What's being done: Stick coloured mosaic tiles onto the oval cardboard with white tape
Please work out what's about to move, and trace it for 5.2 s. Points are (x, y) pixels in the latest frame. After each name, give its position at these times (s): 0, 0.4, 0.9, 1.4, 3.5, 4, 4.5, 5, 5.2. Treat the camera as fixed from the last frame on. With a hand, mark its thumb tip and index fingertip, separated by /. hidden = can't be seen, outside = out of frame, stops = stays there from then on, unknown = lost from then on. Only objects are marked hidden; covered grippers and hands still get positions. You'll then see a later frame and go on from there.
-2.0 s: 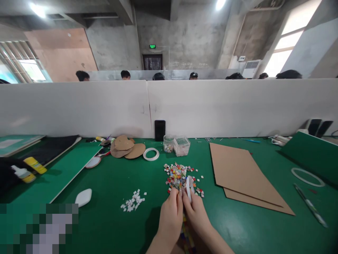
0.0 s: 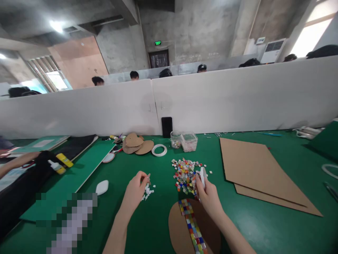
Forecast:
white tape roll: (203, 179) (203, 178) (204, 178) (204, 178) (203, 178) (203, 183) (203, 193) (192, 192) (193, 192)
left hand: (149, 176)/(147, 183) (146, 179)/(141, 190) (146, 186)/(144, 189) (146, 184)/(146, 183) unknown
right hand: (196, 178)/(194, 184) (196, 177)/(196, 187) (197, 175)/(198, 188) (197, 175)/(198, 188) (195, 176)/(195, 186) (196, 179)/(198, 191) (195, 193)/(197, 206) (186, 195)/(188, 202) (185, 193)/(189, 202)

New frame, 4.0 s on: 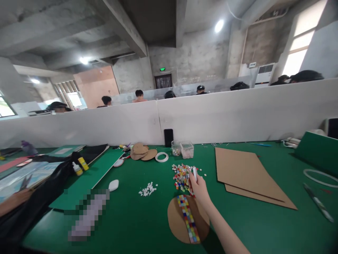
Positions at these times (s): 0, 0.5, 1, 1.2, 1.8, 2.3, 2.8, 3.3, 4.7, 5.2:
white tape roll: (195, 175) (193, 181) (187, 184) (188, 183) (186, 178) (179, 182) (177, 184) (181, 179) (175, 185) (175, 184)
right hand: (189, 171)/(192, 182) (187, 180)/(190, 191) (182, 185)/(184, 192) (181, 183)/(185, 192) (184, 177)/(182, 188) (181, 185)/(181, 198) (181, 186)/(180, 196) (181, 182)/(177, 182) (177, 187)/(180, 198) (178, 187)/(182, 197)

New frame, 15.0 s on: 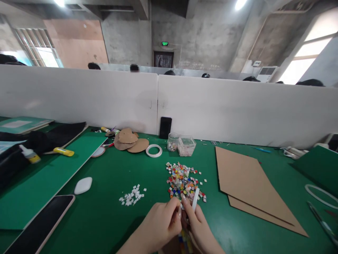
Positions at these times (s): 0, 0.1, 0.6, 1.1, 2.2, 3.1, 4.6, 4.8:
white tape roll: (195, 200) (195, 200) (196, 200) (195, 201) (195, 201) hidden (205, 201) (205, 202)
small mosaic tile: (182, 206) (182, 206) hidden hidden (178, 200) (173, 218) hidden hidden
left hand: (176, 214)/(178, 217) (176, 212)/(176, 215) (145, 187)/(142, 197) (137, 186)/(133, 194) (182, 201)/(178, 213) (171, 215)/(168, 228) (166, 219)/(167, 227) (167, 222)/(168, 226)

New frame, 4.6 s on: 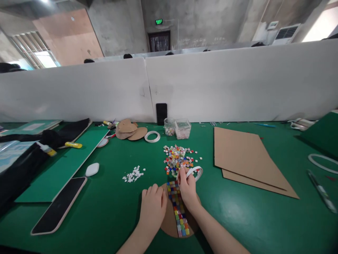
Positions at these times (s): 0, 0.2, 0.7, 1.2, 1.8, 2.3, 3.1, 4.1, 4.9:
white tape roll: (194, 174) (195, 175) (203, 170) (201, 167) (200, 177) (202, 177) (197, 184) (198, 184) (196, 189)
small pale mosaic tile: hidden hidden hidden hidden hidden hidden hidden (166, 165) (171, 173)
left hand: (162, 191)/(164, 197) (163, 193)/(165, 197) (163, 189)/(165, 192) (164, 175)/(163, 181) (170, 174)/(173, 169) (170, 172)/(172, 169) (171, 169)/(173, 165) (169, 165)/(166, 168) (171, 167)/(170, 170)
right hand: (182, 168)/(180, 178) (181, 167)/(180, 178) (189, 164)/(188, 174) (179, 171)/(181, 161) (181, 167)/(177, 166) (183, 166)/(180, 163) (180, 171)/(175, 166) (181, 168)/(178, 164) (176, 172)/(177, 181)

